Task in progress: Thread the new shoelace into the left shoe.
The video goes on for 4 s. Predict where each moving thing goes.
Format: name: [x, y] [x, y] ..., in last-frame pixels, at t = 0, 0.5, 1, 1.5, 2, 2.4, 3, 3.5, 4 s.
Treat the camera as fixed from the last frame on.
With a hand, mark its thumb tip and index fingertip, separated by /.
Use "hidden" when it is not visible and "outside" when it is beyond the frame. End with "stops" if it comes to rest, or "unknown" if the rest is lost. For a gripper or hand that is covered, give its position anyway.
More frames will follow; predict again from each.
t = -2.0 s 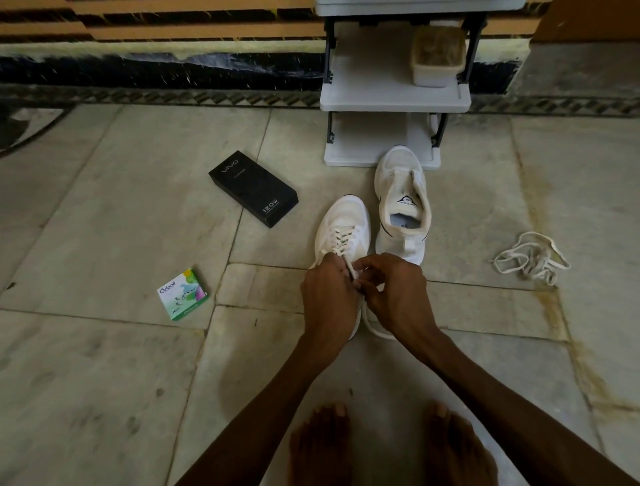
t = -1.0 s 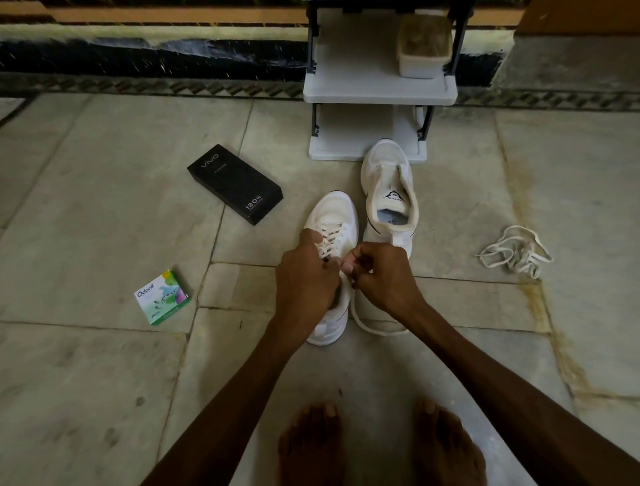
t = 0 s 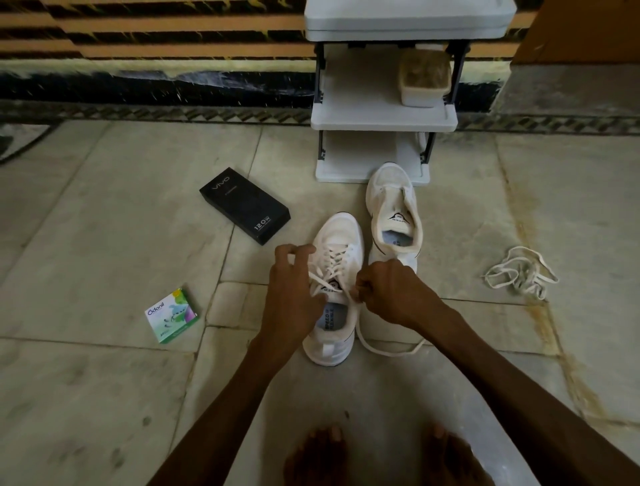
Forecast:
white shoelace: [338, 278] [342, 272] [350, 282] [343, 275] [344, 275] [351, 275] [360, 263] [354, 269] [330, 271]
left hand: [328, 296]/[316, 250] [324, 289]/[317, 268] [331, 278]/[327, 269] [325, 280]/[328, 263] [329, 283]/[323, 255] [353, 277]/[359, 270] [341, 233]/[342, 219] [336, 270]/[345, 273] [324, 261]/[322, 256]
right hand: [354, 288]/[360, 293] [358, 237]/[363, 259] [392, 336]/[392, 338] [357, 285]/[354, 283] [362, 298]/[366, 284] [360, 271]/[367, 293] [365, 290]/[367, 296] [366, 260]/[366, 268] [342, 284]/[337, 283]

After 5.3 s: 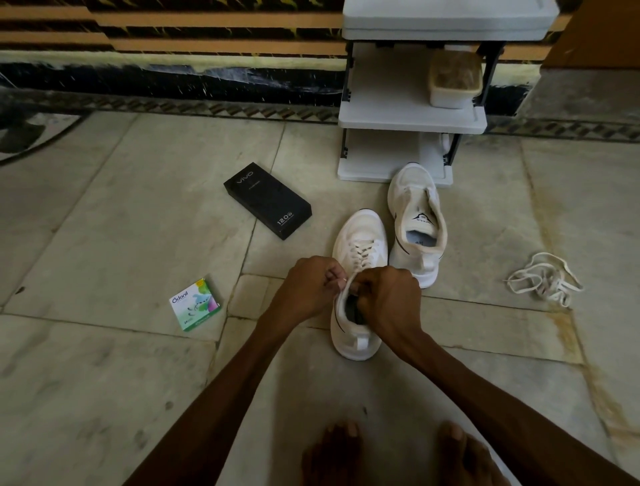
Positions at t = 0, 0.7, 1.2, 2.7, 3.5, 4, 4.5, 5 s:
white shoelace: [353, 271] [347, 269] [363, 275] [367, 240] [371, 233] [361, 262] [360, 269] [366, 268]
left hand: [342, 280]/[344, 282] [295, 202]/[303, 201] [337, 282]/[335, 274] [366, 163]/[371, 155] [376, 91]/[374, 87] [338, 267]/[350, 262] [355, 267]/[356, 268] [356, 274]/[352, 273]
right hand: [355, 292]/[351, 286] [350, 301]/[354, 280] [368, 313]/[388, 284] [402, 183]/[388, 200] [402, 148]/[393, 147] [379, 268]/[381, 273] [371, 278]/[375, 276] [372, 278]/[376, 281]

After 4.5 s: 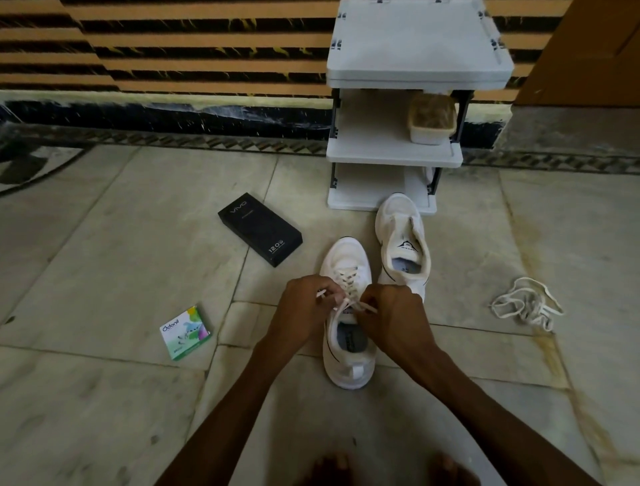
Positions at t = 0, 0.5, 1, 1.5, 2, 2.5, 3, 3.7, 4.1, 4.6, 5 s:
white shoelace: [347, 296] [353, 295] [349, 292] [350, 291] [355, 289] [351, 284] [347, 285] [352, 288] [351, 284] [352, 274] [355, 239]
left hand: [342, 294]/[343, 294] [343, 301]/[339, 300] [340, 299]/[339, 302] [348, 314]/[341, 299] [346, 293]/[350, 301] [346, 294]/[338, 285] [342, 296]/[337, 290] [342, 292]/[331, 283] [342, 299]/[336, 292] [333, 246]/[338, 235] [343, 158]/[350, 155]
right hand: [357, 304]/[362, 302] [358, 304]/[362, 307] [351, 314]/[358, 312] [348, 312]/[366, 303] [351, 307]/[367, 302] [351, 302]/[360, 296] [360, 308]/[365, 301] [385, 317]/[396, 296] [359, 297]/[361, 295] [372, 257]/[364, 257] [382, 143]/[366, 158]

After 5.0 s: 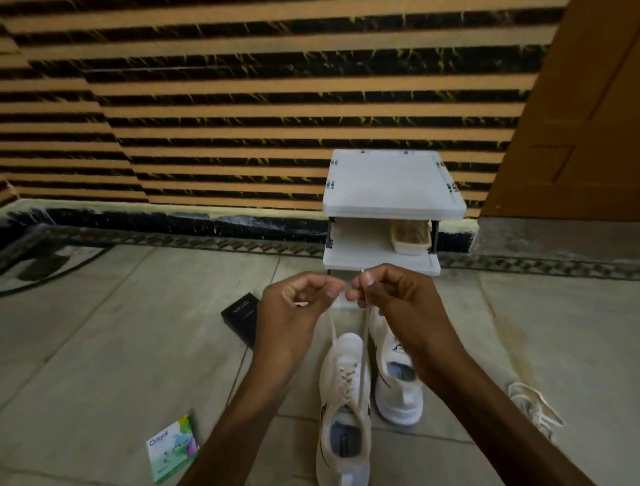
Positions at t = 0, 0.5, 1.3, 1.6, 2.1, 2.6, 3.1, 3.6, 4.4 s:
white shoelace: [347, 356] [346, 351] [347, 355] [346, 373] [344, 384] [340, 382] [347, 384] [349, 387] [348, 381]
left hand: [336, 287]/[341, 284] [338, 279]/[333, 267] [334, 302]/[334, 296] [332, 359]/[323, 341] [337, 384]/[330, 404] [337, 343]/[347, 359] [349, 400]/[341, 384] [351, 392]/[349, 397] [344, 374]/[335, 380]
right hand: [365, 276]/[353, 287] [358, 272]/[352, 271] [354, 309]/[350, 314] [365, 365]/[359, 363] [352, 390]/[353, 398] [340, 375]/[345, 391] [356, 376]/[354, 388] [357, 379]/[357, 389] [357, 378]/[354, 383]

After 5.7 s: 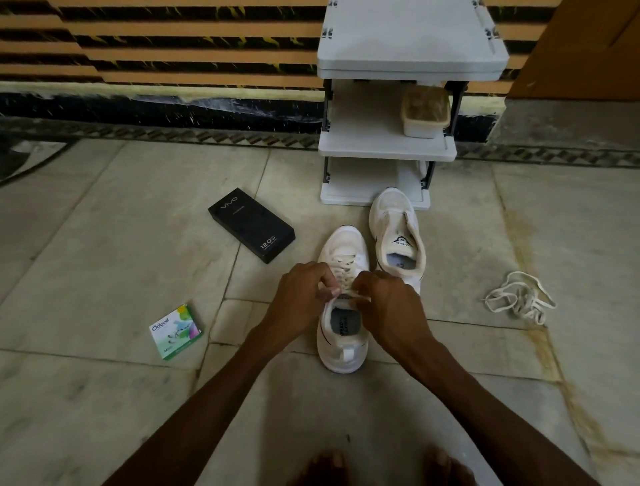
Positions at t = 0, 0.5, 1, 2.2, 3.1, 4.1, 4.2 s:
white shoelace: [344, 281] [344, 280] [344, 275] [355, 266] [345, 268] [343, 272] [343, 274]
left hand: [339, 287]/[335, 288] [335, 299]/[331, 266] [327, 265]/[336, 275] [353, 271]/[359, 254] [341, 277]/[345, 253] [340, 263]/[338, 269] [336, 263]/[330, 269]
right hand: [356, 296]/[355, 284] [360, 297]/[363, 284] [372, 272]/[360, 278] [360, 266]/[348, 265] [341, 279]/[357, 257] [352, 295]/[345, 282] [358, 303]/[352, 291]

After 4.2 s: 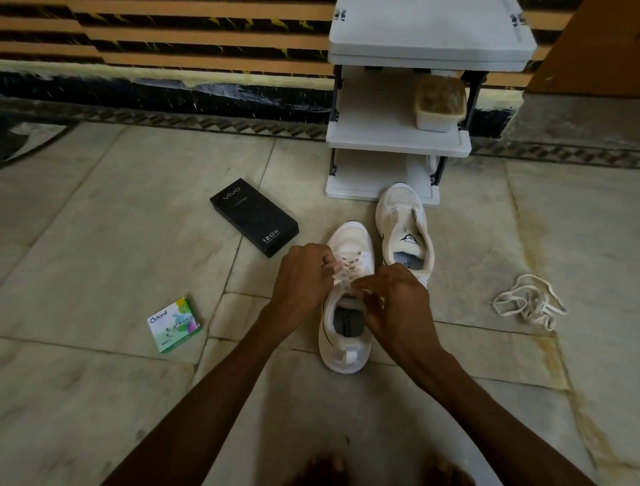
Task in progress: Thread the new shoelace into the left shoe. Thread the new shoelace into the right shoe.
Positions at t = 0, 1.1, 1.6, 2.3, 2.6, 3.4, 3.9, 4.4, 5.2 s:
white sneaker with lace: [347, 298] [347, 298] [347, 298] [347, 298] [347, 298] [340, 247] [343, 238] stops
white sneaker without lace: [404, 241] [404, 241] [404, 241] [404, 241] [404, 241] [404, 241] [404, 244] [413, 273] [422, 306]
white shoelace: [348, 273] [351, 286] [350, 286] [351, 284] [351, 283] [343, 224] stops
left hand: [341, 260]/[334, 266] [330, 256]/[340, 266] [344, 279]/[333, 284] [346, 283]/[333, 282] [341, 262]/[338, 268] [333, 237]/[329, 232] [370, 209]/[373, 208] [403, 268]/[407, 239] [455, 287]/[464, 284]
right hand: [362, 303]/[357, 291] [378, 264]/[368, 283] [367, 276]/[373, 307] [365, 280]/[370, 300] [371, 278]/[371, 300] [356, 246]/[358, 239] [421, 224]/[419, 215] [434, 278]/[431, 252] [509, 319]/[494, 307]

